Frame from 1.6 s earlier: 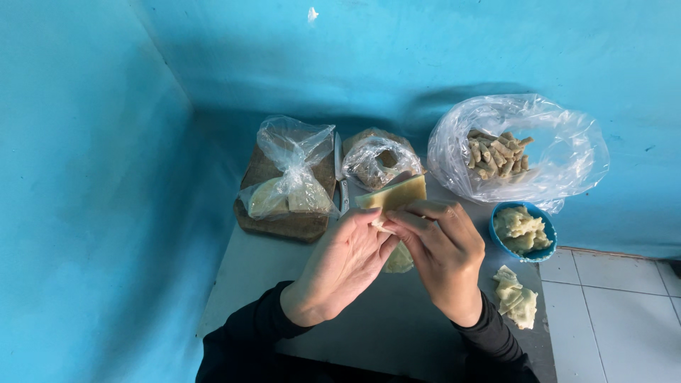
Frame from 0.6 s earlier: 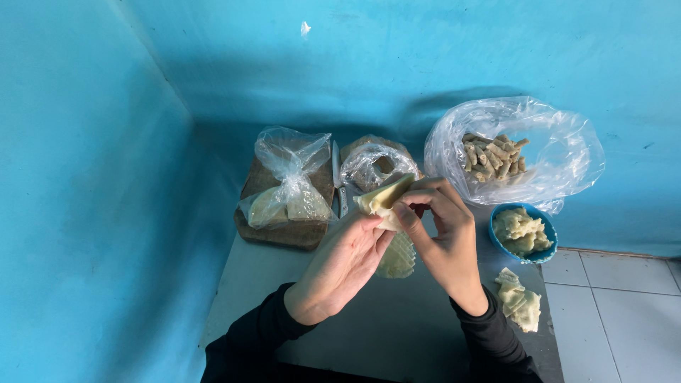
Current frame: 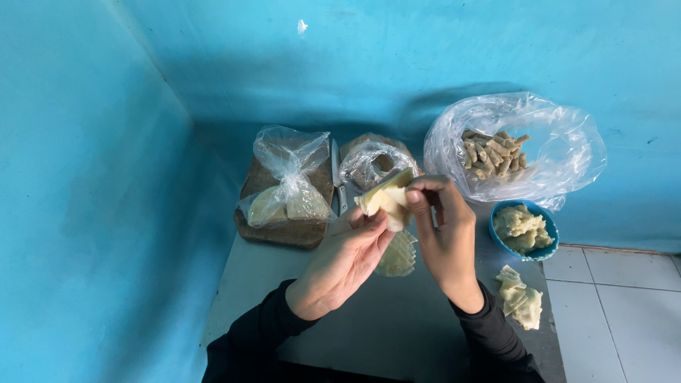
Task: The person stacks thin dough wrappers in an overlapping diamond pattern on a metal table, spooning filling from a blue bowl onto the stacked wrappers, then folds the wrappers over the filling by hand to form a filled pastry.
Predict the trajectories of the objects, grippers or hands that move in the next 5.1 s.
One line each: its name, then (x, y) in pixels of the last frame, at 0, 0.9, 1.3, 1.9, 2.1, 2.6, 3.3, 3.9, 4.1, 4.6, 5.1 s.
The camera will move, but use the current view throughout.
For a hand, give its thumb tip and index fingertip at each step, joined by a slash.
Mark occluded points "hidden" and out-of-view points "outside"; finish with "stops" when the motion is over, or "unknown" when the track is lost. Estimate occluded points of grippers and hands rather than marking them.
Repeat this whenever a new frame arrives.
stack of thin yellow dough wrappers: (383, 193) (398, 238) (388, 260) (390, 267) (389, 267) (391, 267) (404, 239) (397, 228) (396, 226) (394, 243) (392, 242)
single thin dough wrapper: (394, 204) (478, 167) hidden hidden hidden hidden hidden (396, 296) stops
single thin dough wrapper: hidden hidden hidden hidden hidden hidden hidden (402, 250) (401, 246) (435, 203) (441, 184)
left hand: (380, 215)/(394, 197) (372, 237)/(404, 219) (351, 247)/(403, 227) (353, 252)/(406, 228) (353, 253)/(406, 228) (355, 253)/(407, 231) (368, 238)/(419, 229) (387, 248)/(403, 231) (386, 244)/(401, 230) (379, 243)/(397, 232) (372, 247)/(393, 235)
right hand: (412, 193)/(415, 187) (489, 163)/(491, 155) (427, 258)/(421, 246) (411, 319)/(402, 305) (409, 321)/(400, 306) (403, 325)/(390, 311) (400, 284)/(413, 258) (412, 254)/(422, 236) (409, 250)/(420, 230) (452, 197)/(443, 190) (468, 177)/(456, 169)

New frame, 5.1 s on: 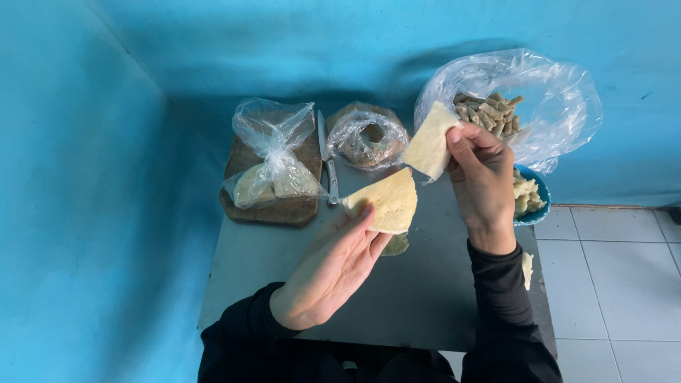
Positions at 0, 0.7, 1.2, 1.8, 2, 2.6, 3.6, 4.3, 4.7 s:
stack of thin yellow dough wrappers: (386, 202) (358, 198) (352, 206) (353, 208) (354, 207) (355, 206) (378, 204) (383, 194) (386, 206)
single thin dough wrapper: (431, 143) (410, 177) (395, 218) (382, 254) (382, 256) (381, 258) (394, 277) stops
single thin dough wrapper: hidden hidden hidden hidden hidden hidden hidden (387, 217) (434, 159)
left hand: (367, 208)/(387, 195) (333, 202)/(364, 173) (325, 215)/(357, 174) (329, 213)/(359, 175) (330, 214)/(359, 174) (331, 214)/(361, 177) (351, 210)/(390, 202) (368, 211)/(391, 201) (369, 214)/(391, 201)
right hand: (457, 134)/(446, 127) (427, 166)/(418, 156) (398, 236)/(394, 226) (398, 281)/(386, 265) (397, 286)/(384, 268) (393, 290)/(382, 273) (378, 238)/(386, 224) (402, 211)/(406, 200) (457, 153)/(453, 145)

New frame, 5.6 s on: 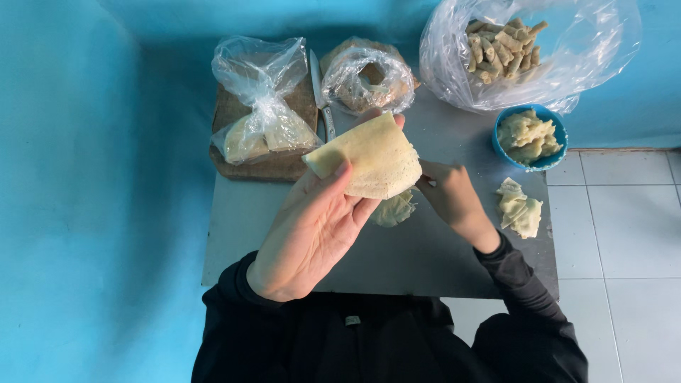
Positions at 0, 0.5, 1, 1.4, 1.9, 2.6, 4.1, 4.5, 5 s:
stack of thin yellow dough wrappers: (369, 157) (369, 157) (370, 155) (377, 153) (383, 142) (373, 144) (359, 144) (361, 153) (364, 147)
single thin dough wrapper: (398, 182) (387, 216) (386, 217) (383, 216) (376, 231) stops
single thin dough wrapper: hidden hidden hidden hidden hidden hidden (359, 163) (393, 143) (409, 119)
left hand: (343, 157)/(379, 113) (344, 157)/(377, 116) (347, 154)/(382, 115) (352, 153)/(387, 119) (353, 144)/(397, 137) (351, 162)/(383, 142) (356, 158)/(378, 135) (352, 152)/(373, 144) (350, 154)/(376, 134)
right hand: (414, 181)/(413, 167) (403, 238)/(386, 217) (399, 239)/(384, 220) (381, 242)/(383, 223) (388, 196)/(395, 173) (392, 175)/(389, 160) (366, 170)/(375, 153) (408, 127)/(404, 127) (439, 94)/(427, 91)

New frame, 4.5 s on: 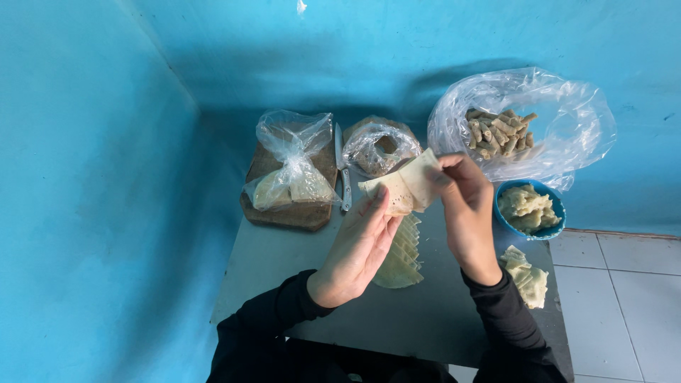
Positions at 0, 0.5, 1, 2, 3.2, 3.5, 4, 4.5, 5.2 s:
stack of thin yellow dough wrappers: (386, 194) (390, 187) (387, 183) (367, 199) (389, 201) (423, 228) (440, 230) (431, 262) (406, 296)
single thin dough wrapper: (422, 178) (438, 157) (456, 148) (422, 266) (400, 289) (413, 295) (413, 295) (413, 295) hidden
left hand: (378, 191)/(398, 187) (376, 191)/(402, 177) (361, 187)/(388, 172) (334, 210)/(366, 183) (357, 209)/(387, 188) (393, 230)/(427, 217) (427, 228)/(448, 213) (437, 270)/(444, 231) (398, 300)/(373, 294)
right hand: (433, 172)/(430, 172) (464, 143)/(452, 141) (479, 142)/(466, 130) (422, 258)/(421, 249) (392, 317)/(394, 296) (472, 272)/(475, 249) (474, 245)/(482, 238) (445, 266)/(445, 253) (420, 293)/(422, 293)

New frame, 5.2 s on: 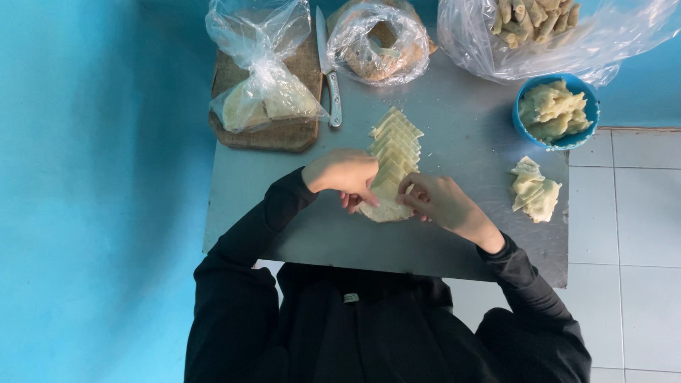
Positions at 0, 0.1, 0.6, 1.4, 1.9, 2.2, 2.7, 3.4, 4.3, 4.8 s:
left hand: (377, 206)/(350, 202) (377, 208)/(353, 205) (378, 211)/(355, 206) (379, 195)/(374, 184) (384, 180)/(366, 177) (382, 182)/(363, 181) (384, 185)/(367, 183) (387, 201)/(381, 195) (388, 229)/(382, 205) (381, 226)/(382, 203)
right hand: (399, 199)/(401, 198) (399, 202)/(401, 200) (400, 201)/(403, 201) (494, 133)/(498, 125) (536, 108)/(526, 82) (524, 112)/(516, 92) (536, 118)/(522, 111) (495, 132)/(475, 116) (422, 187)/(394, 172) (419, 182)/(397, 158)

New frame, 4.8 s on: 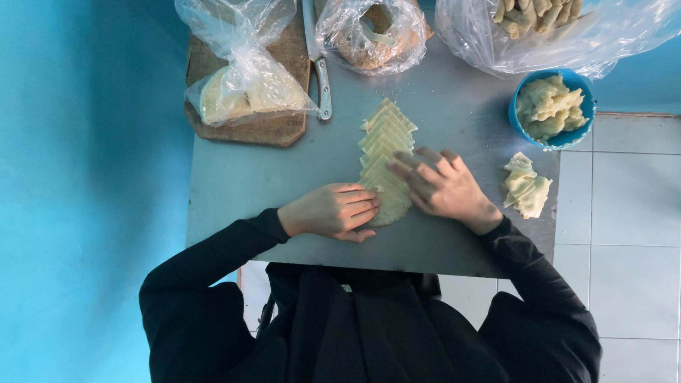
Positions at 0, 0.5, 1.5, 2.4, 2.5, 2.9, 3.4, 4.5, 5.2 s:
left hand: (370, 233)/(372, 209) (367, 231)/(368, 204) (361, 235)/(365, 205) (355, 234)/(361, 205) (354, 235)/(361, 205) (355, 234)/(363, 205) (356, 236)/(362, 208) (359, 190)/(365, 181) (352, 183)/(361, 168)
right hand: (410, 185)/(389, 162) (399, 204)/(372, 184) (406, 161)/(377, 140) (471, 122)/(491, 89) (494, 134)/(514, 102) (481, 149)/(512, 111) (506, 136)/(512, 130) (427, 173)/(388, 159) (423, 159)/(381, 143)

